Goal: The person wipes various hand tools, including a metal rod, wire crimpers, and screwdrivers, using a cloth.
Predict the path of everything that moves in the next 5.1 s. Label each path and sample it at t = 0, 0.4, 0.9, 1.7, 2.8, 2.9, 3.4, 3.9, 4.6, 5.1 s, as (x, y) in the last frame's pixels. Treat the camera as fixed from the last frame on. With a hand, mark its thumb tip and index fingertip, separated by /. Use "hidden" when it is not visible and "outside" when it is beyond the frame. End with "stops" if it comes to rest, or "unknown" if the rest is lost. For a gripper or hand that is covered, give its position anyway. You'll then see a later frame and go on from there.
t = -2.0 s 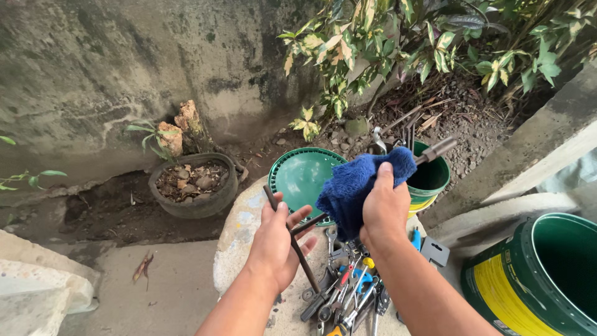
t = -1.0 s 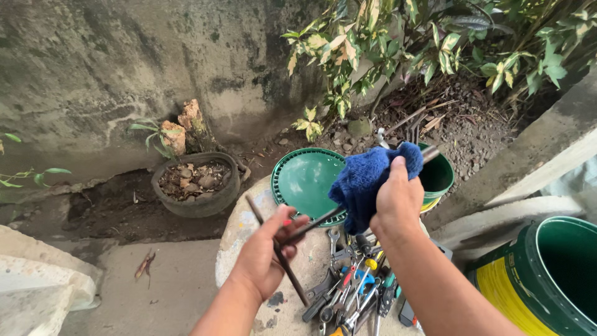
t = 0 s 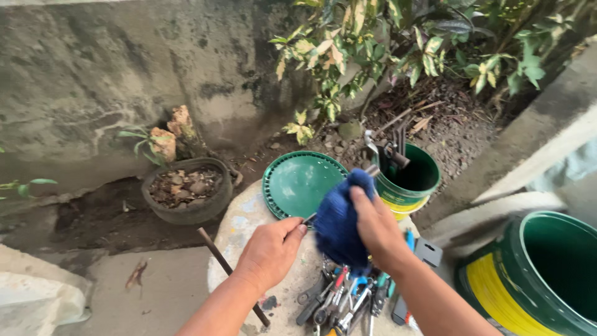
metal T-handle socket wrench: (306, 222) (315, 220) (324, 232) (310, 222) (284, 215) (284, 214) (295, 196) (310, 215) (314, 210) (312, 217)
blue cloth: (341, 222) (448, 189) (398, 214) (376, 222) (357, 261) (353, 261) (370, 237) (392, 219) (384, 244) (387, 240)
left hand: (302, 228)/(303, 225) (304, 230)/(304, 224) (315, 240)/(315, 234) (258, 218)/(243, 212) (195, 172)/(220, 176) (186, 181)/(216, 171) (204, 152)/(239, 180) (253, 200)/(252, 210) (261, 201)/(258, 193) (236, 203)/(243, 199)
right hand: (356, 187)/(344, 198) (491, 173)/(443, 159) (404, 179)/(383, 181) (381, 192)/(379, 193) (360, 218)/(348, 231) (357, 218)/(345, 233) (380, 198)/(362, 205) (399, 184)/(389, 194) (391, 204)/(381, 215) (394, 202)/(382, 215)

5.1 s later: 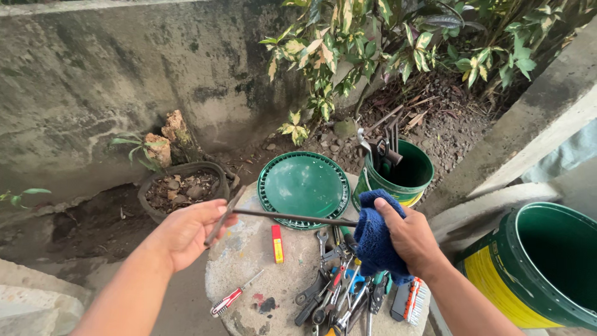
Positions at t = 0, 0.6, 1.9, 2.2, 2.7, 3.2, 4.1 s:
metal T-handle socket wrench: (300, 218) (301, 231) (277, 214) (295, 213) (301, 215) stops
blue cloth: (376, 238) (373, 243) (355, 257) (373, 240) (378, 246) (379, 246) (369, 250)
left hand: (223, 209)/(231, 205) (248, 235)/(233, 211) (194, 181)/(229, 193) (229, 192)/(234, 206) (241, 211)/(243, 206) (224, 205)/(237, 204) (245, 201)/(247, 174)
right hand: (381, 199)/(371, 213) (376, 207)/(367, 219) (350, 211)/(333, 225) (374, 200)/(364, 214) (379, 206)/(368, 217) (378, 206)/(368, 222) (374, 222)/(386, 231)

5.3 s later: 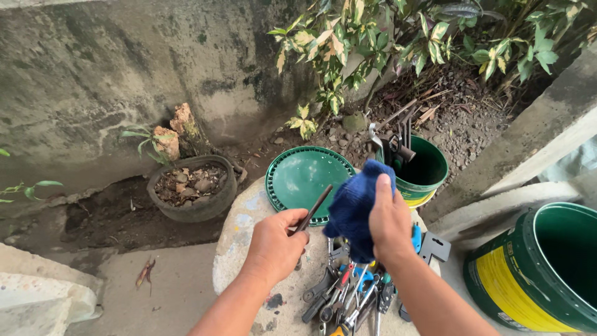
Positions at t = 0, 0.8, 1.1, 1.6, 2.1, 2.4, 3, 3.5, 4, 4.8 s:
metal T-handle socket wrench: (304, 221) (325, 237) (325, 234) (286, 244) (296, 197) (289, 194) (296, 233) (304, 235) (293, 243) (306, 219)
blue cloth: (356, 207) (345, 221) (346, 225) (340, 223) (313, 269) (315, 265) (318, 220) (335, 261) (311, 236) (354, 216)
left hand: (306, 235)/(306, 214) (338, 238)/(331, 238) (335, 239)/(335, 232) (289, 213)/(297, 224) (302, 204)/(312, 212) (296, 197)/(308, 205) (293, 197)/(299, 206) (306, 205)/(310, 214) (297, 219)/(295, 242) (260, 228)/(276, 225)
right hand: (385, 177)/(369, 181) (349, 192)/(352, 199) (351, 196)/(346, 201) (365, 190)/(337, 195) (301, 220)/(298, 226) (301, 240)/(297, 232) (322, 215)/(320, 209) (331, 221)/(322, 240) (312, 240)/(318, 225) (386, 200)/(357, 204)

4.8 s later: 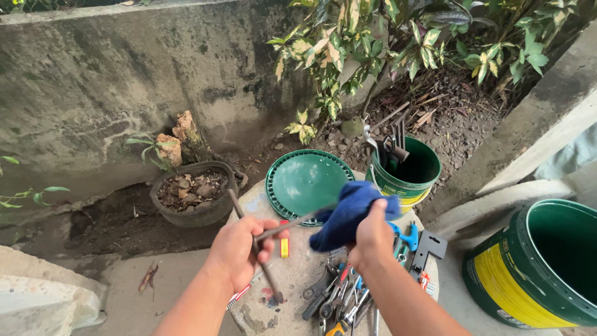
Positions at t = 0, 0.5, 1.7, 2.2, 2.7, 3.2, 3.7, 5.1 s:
metal T-handle socket wrench: (303, 218) (301, 230) (285, 214) (279, 226) (255, 249) (294, 212) (287, 201) (257, 282)
blue cloth: (350, 215) (375, 217) (359, 247) (339, 247) (351, 200) (314, 219) (305, 229) (274, 273)
left hand: (259, 228)/(274, 226) (236, 236)/(250, 237) (240, 189)/(249, 192) (242, 211)/(243, 208) (255, 214)/(257, 198) (288, 226)/(292, 215) (283, 192)/(302, 203) (216, 279)/(229, 284)
right hand: (380, 197)/(353, 202) (398, 181)/(390, 183) (362, 213)/(353, 224) (349, 231)/(349, 225) (366, 182)/(358, 182) (318, 200)/(324, 202) (313, 207)/(318, 202) (281, 286)/(281, 258)

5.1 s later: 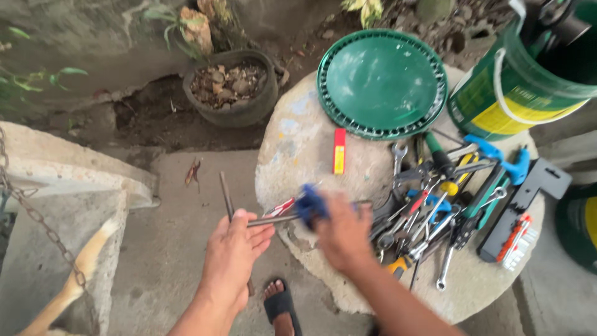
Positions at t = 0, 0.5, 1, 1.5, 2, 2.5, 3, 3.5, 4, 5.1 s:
metal T-handle socket wrench: (291, 217) (339, 198) (307, 210) (336, 202) (287, 230) (266, 224) (282, 204) (333, 239) (328, 199) (462, 130)
blue cloth: (311, 206) (285, 194) (331, 184) (284, 202) (323, 193) (376, 176) (395, 181) (410, 247) (491, 184) outside
left hand: (239, 213)/(257, 217) (259, 206)/(271, 211) (263, 212)/(267, 221) (258, 215)/(255, 212) (238, 239)/(253, 245) (195, 240)/(211, 244) (194, 208)/(214, 218) (290, 244)/(291, 219) (239, 182)/(254, 194) (415, 99)/(416, 117)
right hand: (319, 222)/(321, 190) (292, 201)/(296, 198) (326, 190)/(342, 175) (280, 210)/(286, 192) (322, 194)/(326, 183) (391, 169)/(378, 170) (420, 153)/(392, 160) (403, 202)/(399, 215) (505, 154)/(481, 152) outside

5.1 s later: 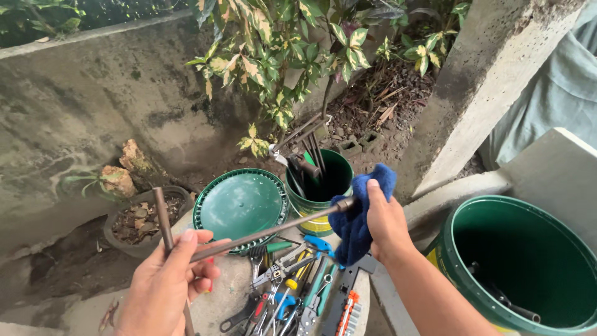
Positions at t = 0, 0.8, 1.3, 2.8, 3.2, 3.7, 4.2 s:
metal T-handle socket wrench: (266, 233) (300, 167) (323, 165) (315, 141) (302, 145) stops
blue cloth: (358, 217) (386, 222) (362, 202) (330, 164) (324, 167) (317, 162) (293, 181)
left hand: (187, 232)/(206, 238) (286, 142)/(279, 160) (327, 143)/(314, 148) (306, 169)/(306, 156) (297, 180)/(293, 161) (260, 202)/(252, 188) (228, 242)/(225, 231)
right hand: (374, 182)/(360, 187) (401, 193)/(388, 199) (368, 176)/(363, 185) (326, 160)/(332, 138) (320, 164)/(329, 136) (313, 157)/(323, 141) (286, 173)/(298, 168)

